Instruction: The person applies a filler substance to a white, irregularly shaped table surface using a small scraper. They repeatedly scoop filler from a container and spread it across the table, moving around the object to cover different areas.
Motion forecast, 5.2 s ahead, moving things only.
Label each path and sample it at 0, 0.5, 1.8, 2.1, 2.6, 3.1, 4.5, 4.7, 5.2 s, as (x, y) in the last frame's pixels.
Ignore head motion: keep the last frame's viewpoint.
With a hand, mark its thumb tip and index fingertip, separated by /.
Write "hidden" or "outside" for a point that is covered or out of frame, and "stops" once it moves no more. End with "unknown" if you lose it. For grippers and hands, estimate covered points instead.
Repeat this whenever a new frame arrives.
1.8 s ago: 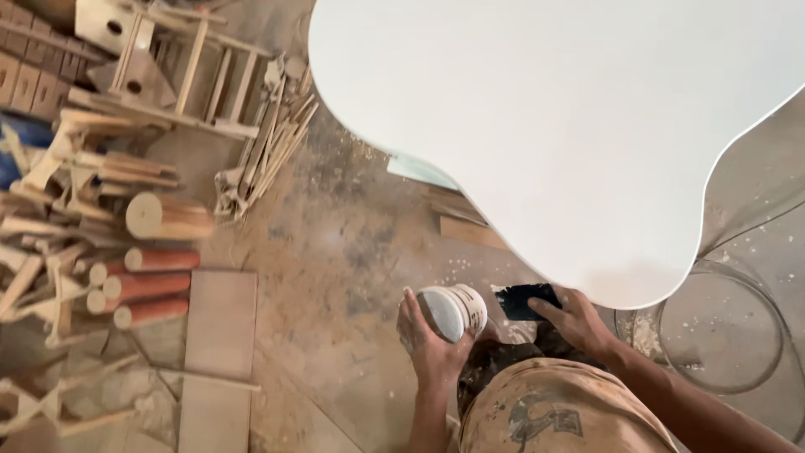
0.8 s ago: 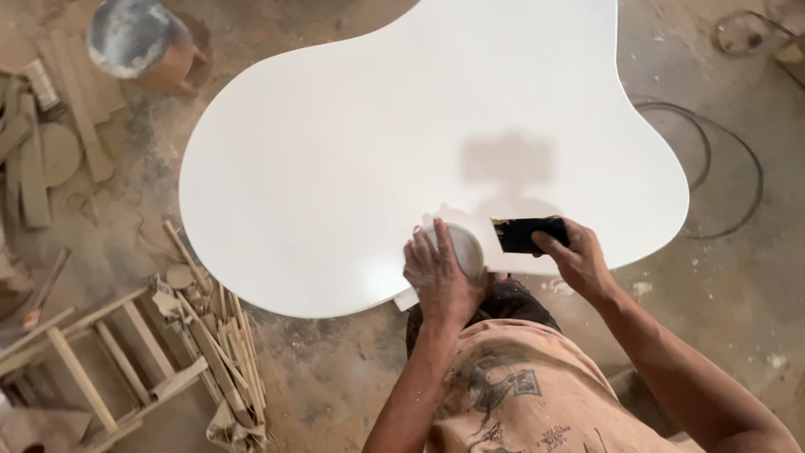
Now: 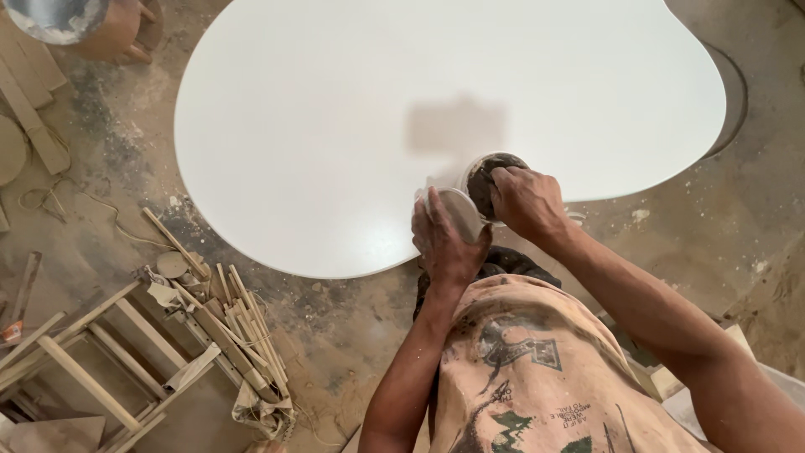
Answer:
round tub lid: (455, 216) (458, 213) (448, 196) (448, 199) (458, 188) (477, 184) (489, 201) stops
dark blue scraper: (488, 182) (493, 176) (540, 201) (531, 211) (520, 242) (566, 248) (651, 144) (636, 119) (622, 136)
left hand: (494, 226)/(427, 187) (500, 219)/(432, 183) (482, 219)/(427, 163) (483, 221)/(426, 169) (489, 214)/(436, 154) (490, 223)/(466, 148) (513, 202)/(511, 209) (518, 204)/(512, 208) (523, 208)/(519, 211)
right hand: (492, 183)/(501, 187) (491, 196)/(492, 189) (545, 200)/(539, 195) (539, 221)/(533, 208) (533, 256)/(526, 238) (569, 254)/(565, 239) (657, 152)/(655, 142) (642, 126)/(639, 119) (629, 151)/(621, 136)

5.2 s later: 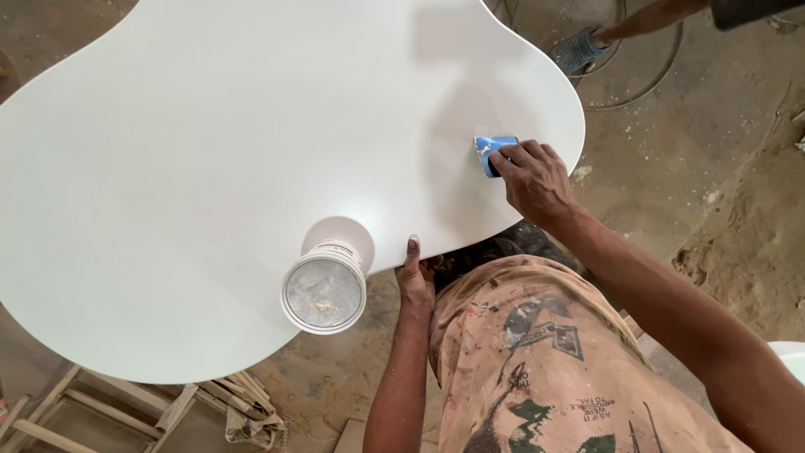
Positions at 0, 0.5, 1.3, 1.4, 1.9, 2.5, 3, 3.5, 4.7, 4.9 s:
dark blue scraper: (494, 152) (494, 138) (468, 232) (474, 233) (513, 225) (543, 229) (586, 224) (586, 217) (561, 230) (561, 235)
left hand: (414, 237)/(417, 234) (416, 236)/(419, 234) (411, 235)/(422, 234) (409, 237)/(421, 235) (398, 232)/(403, 232) (417, 222)/(413, 236) (419, 231)/(393, 235) (434, 239)/(407, 227) (453, 235)/(402, 234) (449, 231)/(398, 232)
right hand: (504, 168)/(493, 153) (509, 145)/(498, 135) (482, 237)/(473, 229) (488, 239)/(478, 229) (528, 234)/(521, 219) (556, 234)/(547, 227) (592, 228)/(583, 221) (594, 220)/(584, 211) (569, 231)/(557, 222) (570, 236)/(560, 229)

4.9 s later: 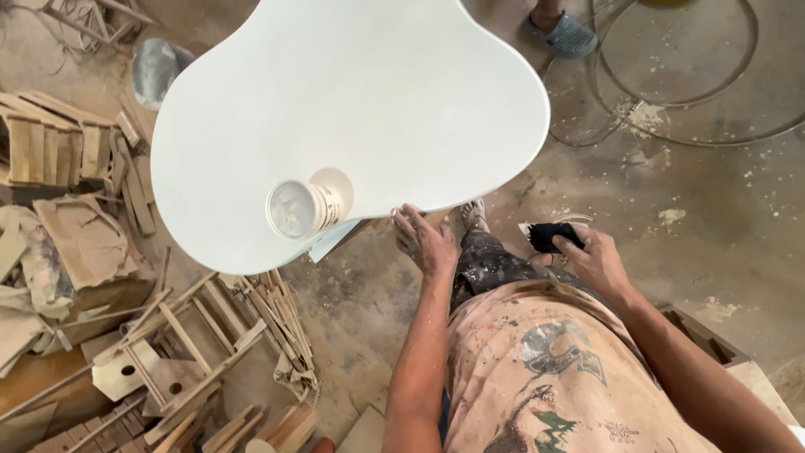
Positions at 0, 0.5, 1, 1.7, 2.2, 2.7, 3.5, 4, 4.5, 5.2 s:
dark blue scraper: (551, 237) (586, 204) (576, 95) (580, 74) (590, 53) outside outside outside outside outside
left hand: (446, 214)/(398, 203) (441, 163)/(402, 159) (450, 140)/(410, 139) (539, 159)/(481, 134) (529, 145)/(473, 125) (506, 91)/(452, 86) (491, 17)/(444, 32) (521, 13)/(481, 43) outside/(515, 32) (508, 12)/(464, 43)
right hand: (558, 239)/(554, 232) (595, 205)/(588, 200) (590, 92)/(597, 97) (586, 68)/(586, 75) (586, 46)/(583, 56) outside outside outside outside outside

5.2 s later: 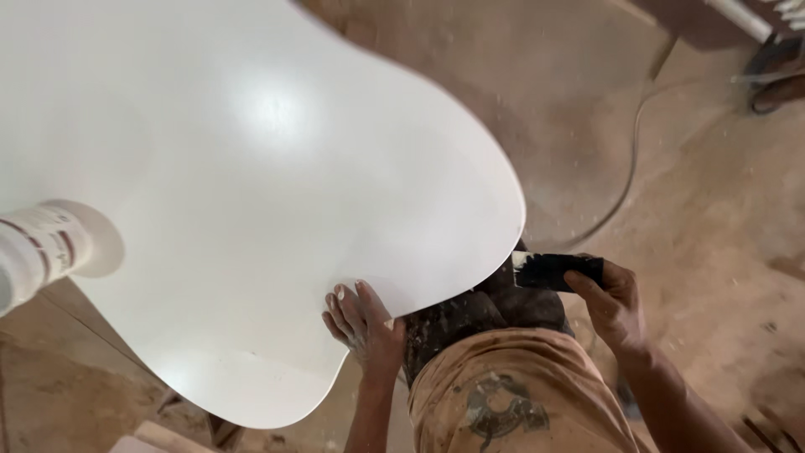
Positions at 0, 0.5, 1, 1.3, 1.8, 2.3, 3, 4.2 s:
dark blue scraper: (556, 271) (617, 205) (596, 181) (572, 137) (501, 43) outside outside outside
left hand: (395, 307)/(357, 285) (442, 272)/(378, 256) (451, 251)/(386, 247) (473, 225)/(413, 220) (452, 173)/(387, 181) (408, 165)/(350, 176) (324, 135)/(268, 145) (257, 18)/(241, 52)
right hand: (574, 272)/(561, 264) (639, 207)/(633, 201) (609, 180)/(597, 179) (586, 133)/(572, 134) (516, 32)/(509, 41) outside outside outside

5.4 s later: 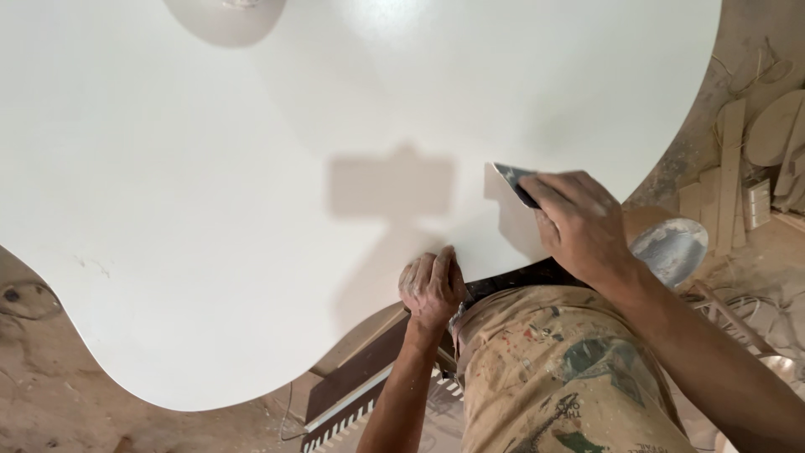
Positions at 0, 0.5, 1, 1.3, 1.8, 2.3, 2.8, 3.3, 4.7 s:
dark blue scraper: (518, 182) (524, 170) (518, 180) (521, 189) (518, 191) (538, 188) (534, 202) (522, 215) (454, 154)
left hand: (448, 255)/(448, 248) (448, 254)/(450, 249) (455, 253)/(455, 248) (457, 253)/(458, 249) (459, 254)/(460, 249) (463, 252)/(464, 248) (463, 253)/(465, 248) (464, 250)/(465, 246) (466, 256)/(468, 248)
right hand: (541, 206)/(531, 182) (546, 195)/(537, 169) (525, 199)/(516, 184) (534, 202)/(526, 189) (531, 211)/(519, 196) (551, 207)/(547, 189) (544, 220)/(541, 204) (534, 229)/(526, 216) (477, 171)/(464, 153)

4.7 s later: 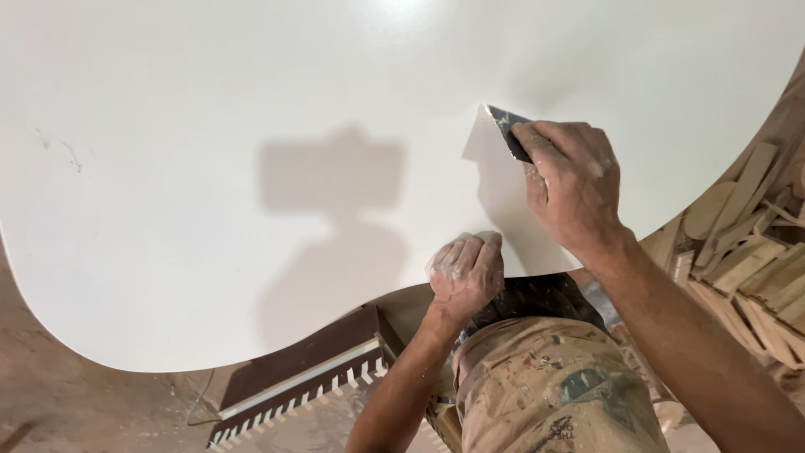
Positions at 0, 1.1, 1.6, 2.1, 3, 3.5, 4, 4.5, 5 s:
dark blue scraper: (511, 130) (498, 178) (601, 150) (582, 165) (577, 186) (561, 201) (578, 170) (545, 181) (594, 162)
left hand: (488, 243)/(496, 233) (491, 242)/(495, 231) (491, 235)/(498, 234) (494, 240)/(497, 232) (497, 238)/(501, 230) (496, 238)/(501, 230) (494, 234)/(497, 228) (499, 236)/(502, 231) (502, 234)/(505, 231)
right hand: (528, 155)/(524, 131) (523, 192)/(506, 178) (615, 170)/(616, 153) (591, 194)/(587, 170) (585, 209)/(581, 189) (566, 219)/(563, 200) (593, 191)/(591, 172) (565, 207)/(561, 183) (604, 190)/(605, 163)

